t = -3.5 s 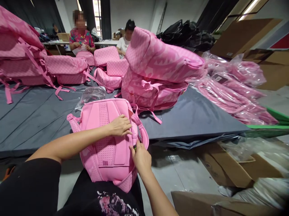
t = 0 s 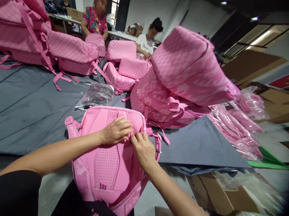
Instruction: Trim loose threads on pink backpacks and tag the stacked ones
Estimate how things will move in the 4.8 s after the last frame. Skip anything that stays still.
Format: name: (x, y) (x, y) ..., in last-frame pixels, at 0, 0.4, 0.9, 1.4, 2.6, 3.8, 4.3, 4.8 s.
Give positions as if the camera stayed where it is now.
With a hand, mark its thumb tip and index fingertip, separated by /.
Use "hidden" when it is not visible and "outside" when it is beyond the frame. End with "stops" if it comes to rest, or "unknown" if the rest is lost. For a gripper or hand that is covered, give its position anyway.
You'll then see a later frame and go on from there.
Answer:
pink backpack with padded mesh back: (111, 157) (111, 156) (111, 153) (112, 142) (111, 153) (110, 145) (110, 144) (111, 142)
green marker with black end: (156, 151) (157, 146) (157, 141) hidden (155, 172) (155, 162) (154, 162) (155, 164)
left hand: (128, 135)/(130, 129) (123, 113)/(121, 112) (107, 100)/(108, 102) (108, 105)/(108, 108) (130, 153)/(131, 146) (131, 152)/(130, 154) stops
right hand: (134, 138)/(133, 140) (136, 136)/(134, 136) (138, 135)/(134, 131) (136, 114)/(131, 112) (147, 167)/(148, 160) (145, 156)/(143, 158) stops

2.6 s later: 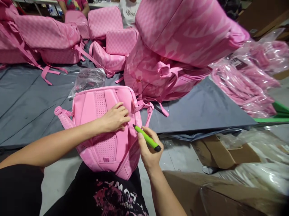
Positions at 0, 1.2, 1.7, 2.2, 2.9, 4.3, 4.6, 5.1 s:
pink backpack with padded mesh back: (107, 131) (105, 124) (104, 122) (105, 121) (107, 125) (118, 172) (115, 164) (117, 152)
green marker with black end: (147, 138) (147, 129) (145, 129) (147, 131) (147, 131) (154, 166) (134, 147) (130, 148)
left hand: (126, 128)/(126, 121) (125, 126)/(125, 128) (125, 125)/(124, 128) (125, 126)/(124, 129) (124, 123)/(124, 126) (108, 137)/(108, 137) (116, 123)/(127, 106) (120, 121)/(130, 102)
right hand: (140, 134)/(141, 130) (137, 126)/(136, 129) (136, 126)/(136, 128) (137, 127)/(137, 128) (136, 127)/(136, 128) (142, 159)/(138, 148) (127, 147)/(127, 139) (126, 150)/(123, 143)

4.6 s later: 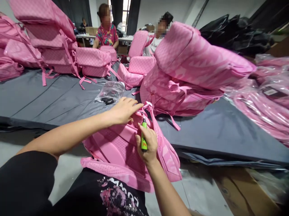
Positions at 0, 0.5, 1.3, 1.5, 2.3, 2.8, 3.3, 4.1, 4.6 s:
pink backpack with padded mesh back: (126, 147) (128, 143) (130, 140) (129, 139) (129, 135) (129, 135) (128, 136) (127, 135) (127, 133)
green marker with black end: (144, 134) (140, 138) (144, 134) (146, 130) (142, 126) (140, 126) (141, 126) (138, 125) (137, 124)
left hand: (132, 117)/(142, 105) (134, 119)/(145, 106) (134, 121)/(148, 106) (134, 119)/(147, 105) (134, 117)/(145, 103) (135, 117)/(143, 103) (135, 116)/(142, 104) (135, 111)/(139, 106) (134, 110)/(138, 107)
right hand: (138, 135)/(140, 126) (136, 140)/(135, 132) (139, 134)/(141, 125) (141, 128)/(138, 124) (138, 125)/(137, 123) (137, 126)/(135, 123) (137, 125)/(135, 122) (134, 124)/(134, 120) (134, 123)/(134, 120)

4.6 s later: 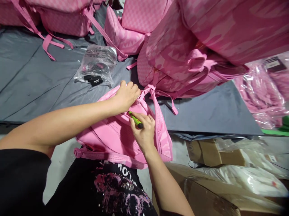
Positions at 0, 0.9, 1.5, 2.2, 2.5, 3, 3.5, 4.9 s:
pink backpack with padded mesh back: (122, 129) (122, 129) (127, 132) (127, 133) (128, 134) (129, 133) (123, 135) (121, 131)
green marker with black end: (135, 119) (133, 119) (138, 121) (138, 121) (138, 123) (125, 118) (119, 113) (140, 122)
left hand: (131, 99)/(136, 93) (130, 99)/(136, 92) (122, 105)/(141, 90) (115, 103)/(135, 88) (112, 104)/(127, 82) (110, 102)/(124, 81) (110, 102)/(124, 82) (119, 100)/(138, 85)
right hand: (131, 119)/(131, 114) (131, 118)/(130, 114) (134, 120)/(133, 114) (135, 120)/(134, 114) (135, 121)/(134, 114) (120, 117)/(119, 111) (116, 113)/(114, 108) (141, 126)/(135, 116)

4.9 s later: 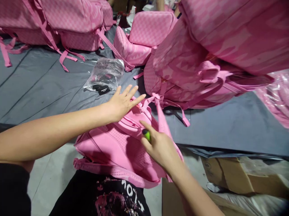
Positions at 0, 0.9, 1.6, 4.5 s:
pink backpack with padded mesh back: (126, 143) (127, 140) (127, 138) (144, 140)
green marker with black end: (147, 135) (145, 136) (143, 136) (193, 116)
left hand: (125, 110)/(145, 96) (138, 117)/(155, 104) (138, 115)/(153, 102) (143, 112)/(147, 105)
right hand: (149, 139)/(142, 128) (149, 135)/(138, 126) (144, 130)/(134, 123) (193, 160)/(196, 161)

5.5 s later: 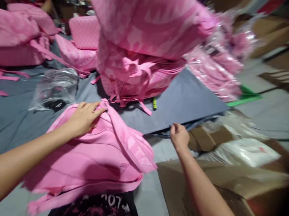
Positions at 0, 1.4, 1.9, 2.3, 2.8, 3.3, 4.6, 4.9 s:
pink backpack with padded mesh back: (93, 153) (88, 152) (86, 152) (87, 153) (86, 151) stops
slim green thread snips: (172, 126) (101, 130) (96, 130) (96, 131) (98, 132) (98, 131) (98, 130) (100, 132)
left hand: (96, 119)/(106, 109) (92, 117)/(103, 103) stops
right hand: (174, 126)/(174, 124) (103, 133)/(99, 130) (103, 134)/(97, 132) (100, 135)/(96, 133) (97, 136)/(95, 133) (97, 135)/(96, 132) stops

